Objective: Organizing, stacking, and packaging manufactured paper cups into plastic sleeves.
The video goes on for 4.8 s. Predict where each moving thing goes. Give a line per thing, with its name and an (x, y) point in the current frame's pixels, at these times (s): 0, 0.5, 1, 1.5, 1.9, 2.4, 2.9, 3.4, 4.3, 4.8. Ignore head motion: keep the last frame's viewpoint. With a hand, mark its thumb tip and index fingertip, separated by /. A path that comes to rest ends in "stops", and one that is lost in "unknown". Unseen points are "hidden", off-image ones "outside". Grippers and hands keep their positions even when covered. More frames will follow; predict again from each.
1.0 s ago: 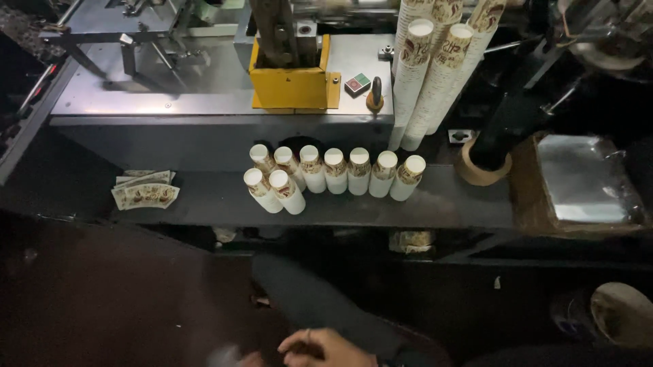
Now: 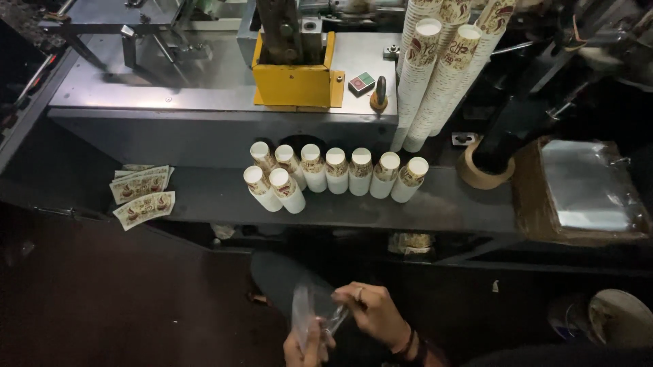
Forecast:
bundle of clear plastic sleeves: (304, 318) (179, 283) (126, 219) (133, 214) (137, 195) (134, 195) (229, 300) (297, 306) (304, 298) (306, 298)
pile of printed flat cup blanks: (142, 194) (142, 194) (128, 186) (138, 183) (147, 180) (150, 179) (129, 185) stops
single clear plastic sleeve: hidden hidden hidden hidden hidden hidden hidden (290, 314) (247, 360) (347, 308)
left hand: (312, 321)/(319, 320) (174, 260)/(173, 257) (116, 194)/(116, 200) (124, 199)/(94, 202) (145, 173)/(86, 187) (137, 178)/(86, 191) (242, 280)/(231, 277) (319, 311)/(316, 304) (323, 302)/(322, 290) (330, 302)/(331, 305)
right hand: (337, 298)/(339, 302) (315, 322)/(312, 317) (314, 320)/(311, 323) (313, 322)/(311, 326) (316, 322)/(315, 326) (316, 322)/(314, 327) (313, 315)/(308, 314) (336, 301)/(335, 308) (332, 296)/(316, 295) (354, 293)/(356, 310)

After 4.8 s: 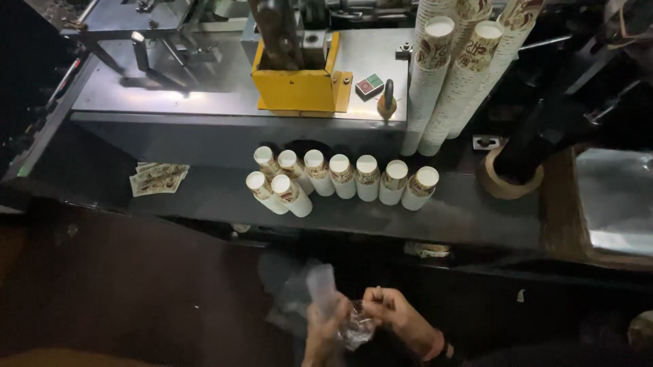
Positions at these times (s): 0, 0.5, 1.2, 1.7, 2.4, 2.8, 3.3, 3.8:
bundle of clear plastic sleeves: (322, 301) (363, 254) (363, 285) (324, 317) outside (322, 333) (302, 340) (313, 338)
short stack of paper cups: (419, 189) (419, 189) (354, 351) (314, 358) outside stops
single clear plastic sleeve: (356, 326) (409, 225) outside outside outside stops
single clear plastic sleeve: hidden hidden hidden hidden hidden (348, 325) (354, 344) (345, 361)
left hand: (346, 306)/(347, 310) (396, 256)/(396, 258) (367, 299)/(367, 298) (333, 340)/(334, 320) outside (326, 359)/(308, 317) (322, 332)/(334, 333) (324, 341)/(331, 340)
right hand: (370, 301)/(372, 318) (422, 246)/(421, 246) (389, 298)/(386, 281) unknown

